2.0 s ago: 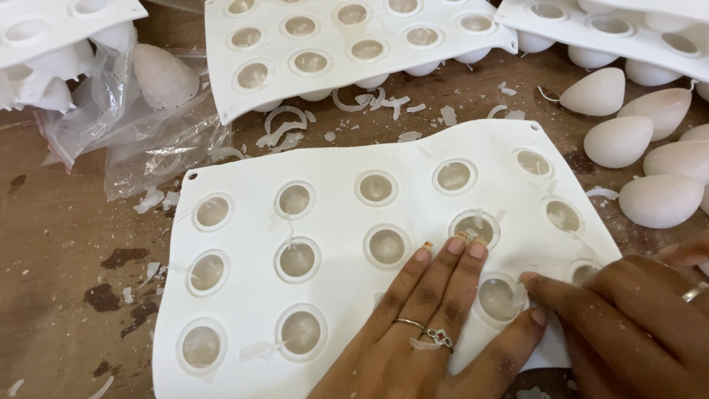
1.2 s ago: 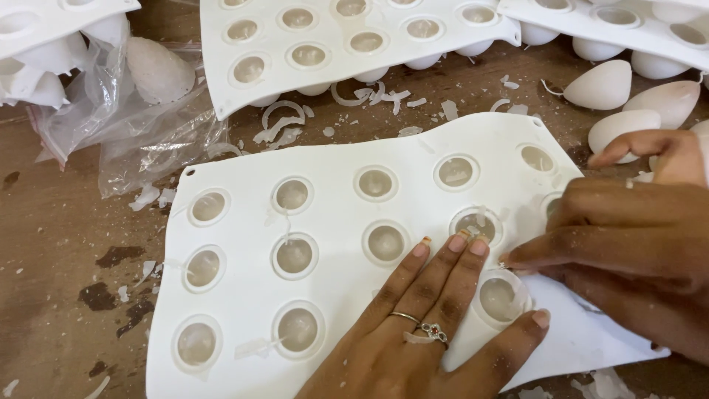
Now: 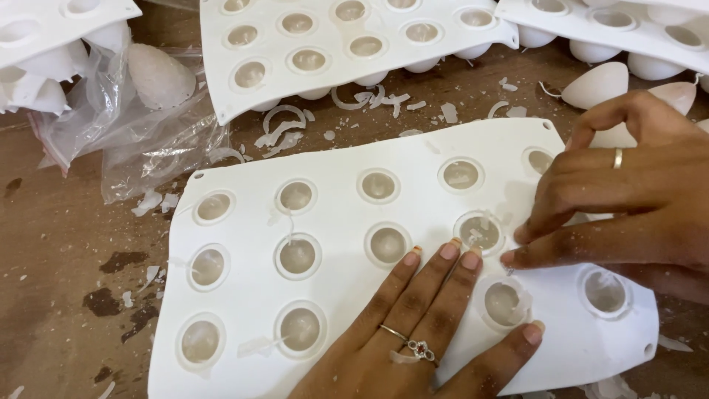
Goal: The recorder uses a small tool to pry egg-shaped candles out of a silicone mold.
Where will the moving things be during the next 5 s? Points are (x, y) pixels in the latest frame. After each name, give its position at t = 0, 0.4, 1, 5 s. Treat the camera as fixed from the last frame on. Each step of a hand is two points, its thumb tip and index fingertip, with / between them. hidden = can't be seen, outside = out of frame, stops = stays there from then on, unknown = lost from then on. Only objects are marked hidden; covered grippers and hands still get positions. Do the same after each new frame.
thin metal needle tool: (511, 273) (518, 281) (538, 307) hidden
right hand: (565, 277)/(515, 268) (561, 283)/(523, 275) (570, 299)/(541, 296) unknown

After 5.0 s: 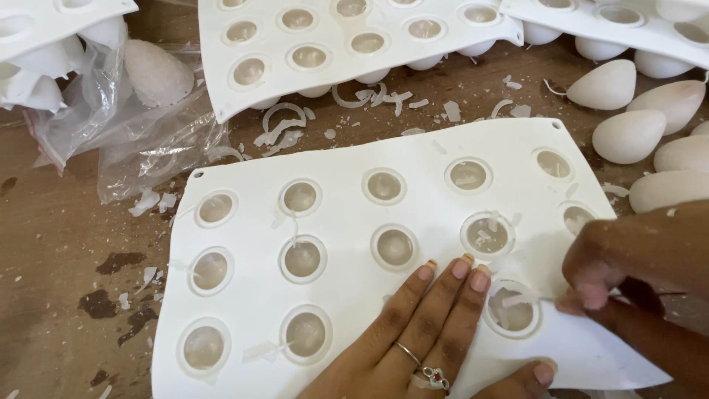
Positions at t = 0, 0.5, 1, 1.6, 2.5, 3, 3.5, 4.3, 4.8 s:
white silicone candle mold: (400, 262) (403, 262) (402, 263) (405, 265) (407, 270) (438, 267) (437, 267) (452, 288) (448, 291)
thin metal needle tool: hidden hidden hidden hidden (573, 324) (604, 284) (586, 245) (517, 265) (473, 277)
left hand: (504, 383)/(553, 340) (510, 379)/(556, 342) (508, 379)/(553, 346) (509, 394)/(561, 355) (510, 393)/(552, 350) outside/(534, 366) outside/(530, 372) (486, 381)/(503, 331) (460, 330)/(438, 223)

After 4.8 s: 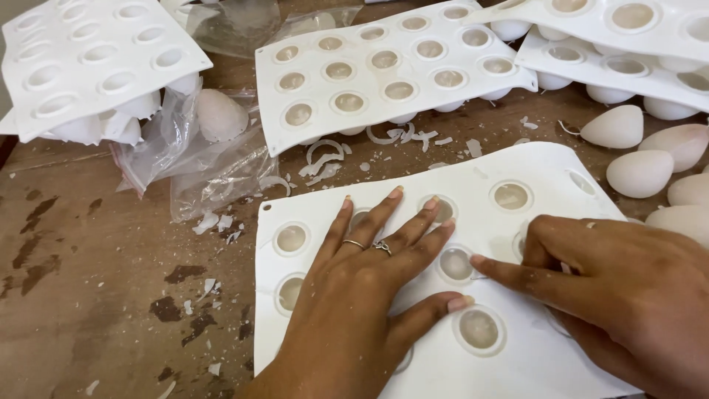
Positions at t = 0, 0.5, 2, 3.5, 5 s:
white silicone candle mold: (454, 277) (444, 272) (447, 263) (433, 252) (429, 249)
thin metal needle tool: (479, 277) (478, 288) (478, 269) (463, 250) (450, 240)
left hand: (464, 307)/(447, 225) (447, 302)/(438, 232) (437, 292)/(440, 227) (430, 283)/(426, 229) (409, 261)/(418, 214)
right hand: (530, 301)/(484, 259) (523, 305)/(498, 280) (520, 285)/(498, 266) (502, 271)/(481, 239) (486, 260)/(477, 233)

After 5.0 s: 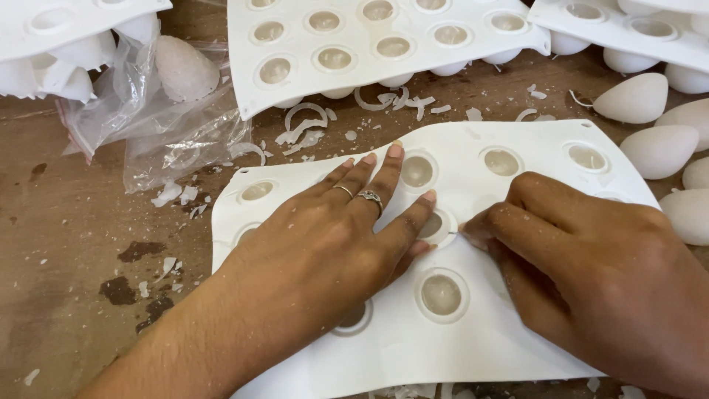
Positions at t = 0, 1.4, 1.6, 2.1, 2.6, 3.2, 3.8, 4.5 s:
thin metal needle tool: (455, 233) (468, 232) (468, 224) (456, 215) (475, 200) (520, 184) (478, 195) hidden
left hand: (408, 258)/(420, 201) (453, 274)/(436, 199) (454, 275)/(437, 195) (455, 273)/(437, 199) (452, 273)/(437, 193) (450, 275)/(439, 198) (448, 267)/(406, 165) (451, 275)/(412, 173)
right hand: (496, 258)/(488, 226) (503, 251)/(486, 229) (514, 259)/(481, 222) (492, 239)/(486, 210) (476, 215)/(460, 197) (476, 215)/(458, 203) (470, 205)/(453, 185) (439, 264)/(432, 258)

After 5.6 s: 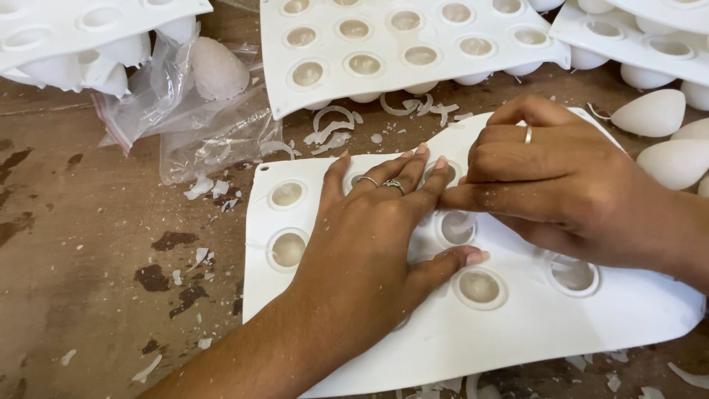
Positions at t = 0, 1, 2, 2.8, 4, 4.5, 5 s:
thin metal needle tool: hidden (481, 242) (469, 243) (461, 231) hidden hidden (449, 202)
left hand: (471, 257)/(438, 166) (458, 260)/(460, 180) (446, 263)/(463, 180) (457, 271)/(469, 180) (463, 264)/(469, 174) (466, 263)/(467, 178) (459, 261)/(428, 211)
right hand: (479, 217)/(448, 193) (521, 251)/(509, 237) (480, 248)/(481, 234) (488, 243)/(487, 229) (476, 242)/(461, 224) (481, 230)/(492, 212) (486, 206)/(478, 190)

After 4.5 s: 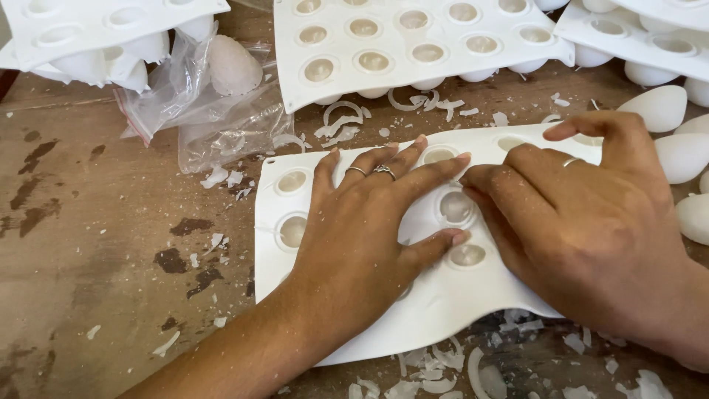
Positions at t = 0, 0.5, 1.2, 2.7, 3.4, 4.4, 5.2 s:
white silicone candle mold: (455, 225) (453, 225) (466, 232) (471, 227) (461, 217) (466, 223) (469, 220)
thin metal needle tool: hidden (447, 190) hidden (505, 238) (504, 198) (498, 203) (499, 214)
left hand: (461, 245)/(462, 167) (453, 242)/(426, 197) (458, 250)/(419, 228) (482, 306)/(456, 193) (485, 307)/(453, 185) (483, 311)/(457, 192) (485, 314)/(462, 198)
right hand: (475, 214)/(485, 198) (481, 194)/(474, 179) (455, 213)/(441, 221) (553, 244)/(504, 225) (509, 237)/(475, 215) (510, 246)/(471, 226) (531, 243)/(497, 232)

